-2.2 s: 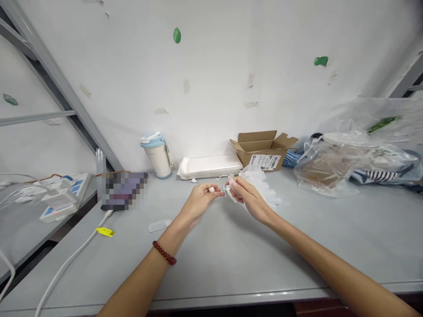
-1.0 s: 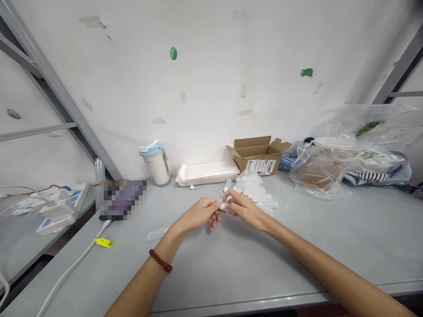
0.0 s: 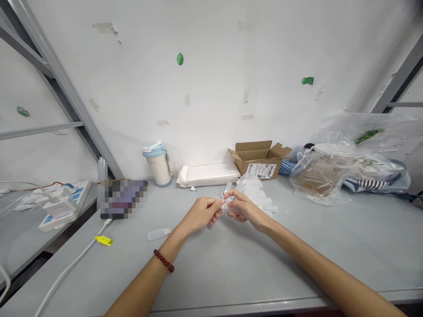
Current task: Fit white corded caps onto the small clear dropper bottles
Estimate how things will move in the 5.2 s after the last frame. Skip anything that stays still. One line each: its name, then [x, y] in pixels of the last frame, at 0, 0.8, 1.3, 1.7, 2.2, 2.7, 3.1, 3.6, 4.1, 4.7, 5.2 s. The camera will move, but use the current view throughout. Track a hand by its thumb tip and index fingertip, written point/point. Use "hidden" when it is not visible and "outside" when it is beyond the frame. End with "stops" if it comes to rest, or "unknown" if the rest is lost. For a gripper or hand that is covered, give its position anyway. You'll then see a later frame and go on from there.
small clear dropper bottle: [158, 234] [158, 234] [158, 234] [158, 234] [158, 234] [158, 234] [157, 236] [198, 215] hidden hidden hidden
small white cap: [193, 188] [193, 188] [193, 188] [193, 188] [193, 188] [193, 188] [193, 188] hidden hidden [196, 190] [218, 189]
left hand: [226, 200]/[220, 216] [223, 197]/[218, 209] [223, 196]/[222, 209] [225, 204]/[220, 211] [224, 195]/[219, 210] [224, 203]/[222, 205] [169, 225]/[170, 215] [205, 208]/[203, 204] [213, 196]/[213, 187] [196, 193]/[199, 191] [219, 185]/[222, 186]
right hand: [229, 204]/[227, 199] [227, 201]/[226, 198] [230, 194]/[228, 200] [229, 192]/[238, 206] [226, 199]/[225, 200] [226, 196]/[233, 206] [240, 192]/[240, 189] [227, 198]/[226, 191] [230, 195]/[227, 187] [230, 193]/[229, 188] [224, 202]/[221, 200]

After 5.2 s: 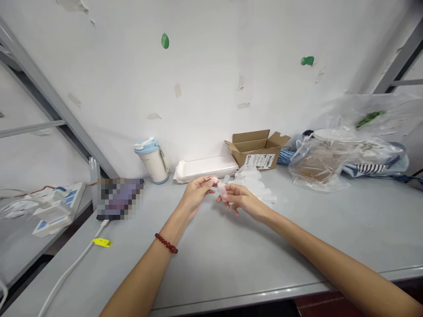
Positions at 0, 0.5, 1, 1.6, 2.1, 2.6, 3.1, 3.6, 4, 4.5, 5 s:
small white cap: [215, 183] [219, 185] [218, 186] [220, 188] [222, 188] [223, 190] hidden hidden hidden hidden hidden
left hand: [217, 179]/[219, 180] [221, 187]/[221, 184] [224, 187]/[223, 190] [225, 189]/[224, 190] [227, 189]/[226, 195] [227, 186]/[224, 198] [223, 186]/[220, 194] [225, 187]/[221, 194] [223, 184]/[221, 192] stops
right hand: [222, 196]/[219, 194] [228, 184]/[229, 189] [228, 183]/[229, 186] [230, 181]/[231, 187] [231, 179]/[235, 186] [230, 182]/[230, 188] [240, 171]/[245, 179] [237, 175]/[237, 181] [235, 176]/[238, 185] stops

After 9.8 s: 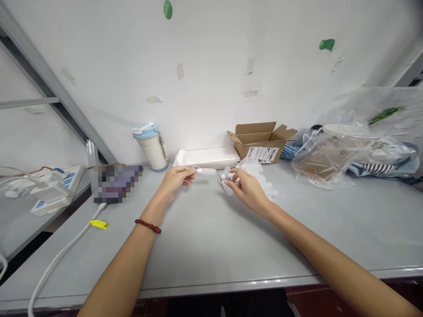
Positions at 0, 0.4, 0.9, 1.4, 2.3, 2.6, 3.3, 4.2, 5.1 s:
small clear dropper bottle: [207, 172] [196, 178] [191, 175] hidden hidden hidden hidden hidden hidden
left hand: [199, 171]/[196, 176] [188, 179]/[186, 184] [184, 177]/[182, 182] [203, 175]/[203, 177] [216, 176]/[216, 183] [215, 176]/[217, 181] [219, 181]/[218, 187] [212, 173]/[212, 178] [191, 179]/[188, 170]
right hand: [226, 181]/[227, 176] [222, 194]/[223, 186] [227, 187]/[223, 185] [231, 174]/[231, 175] [232, 173]/[229, 177] [233, 173]/[229, 178] [230, 179]/[226, 179] [230, 175]/[225, 179] [228, 176]/[221, 172]

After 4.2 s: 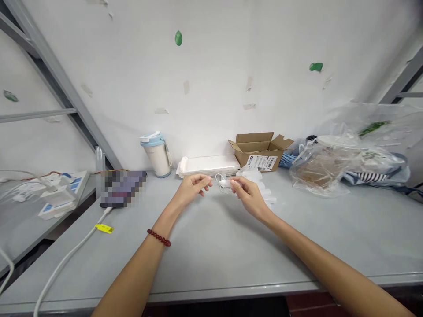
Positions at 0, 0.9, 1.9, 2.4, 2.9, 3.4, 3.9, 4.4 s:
left hand: [215, 179]/[214, 185] [194, 185]/[190, 177] [197, 189]/[196, 179] [199, 186]/[199, 176] [211, 180]/[213, 179] stops
right hand: [231, 182]/[226, 185] [229, 183]/[223, 179] [227, 186]/[227, 186] [229, 189]/[227, 189] [225, 188]/[219, 186] [223, 190]/[218, 188] stops

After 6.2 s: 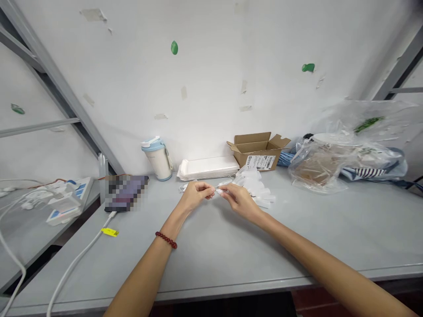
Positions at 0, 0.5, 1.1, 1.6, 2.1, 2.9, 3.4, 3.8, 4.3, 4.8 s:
clear dropper bottle with white corded cap: [219, 191] [213, 191] [205, 192] [192, 191] [194, 189] hidden hidden hidden hidden hidden
left hand: [217, 189]/[215, 194] [208, 188]/[208, 192] [201, 189]/[199, 193] [188, 189]/[185, 184] [195, 195]/[194, 181] [210, 188]/[209, 187] [212, 185]/[211, 187] [211, 185]/[210, 186] [213, 188]/[211, 189] [215, 190]/[214, 193]
right hand: [222, 192]/[216, 192] [217, 193]/[213, 192] [220, 193]/[215, 188] [232, 185]/[222, 182] [227, 187]/[220, 188] [226, 190]/[217, 187] [226, 190]/[216, 186] [226, 189]/[217, 186] [226, 191]/[217, 189] [227, 193]/[218, 191]

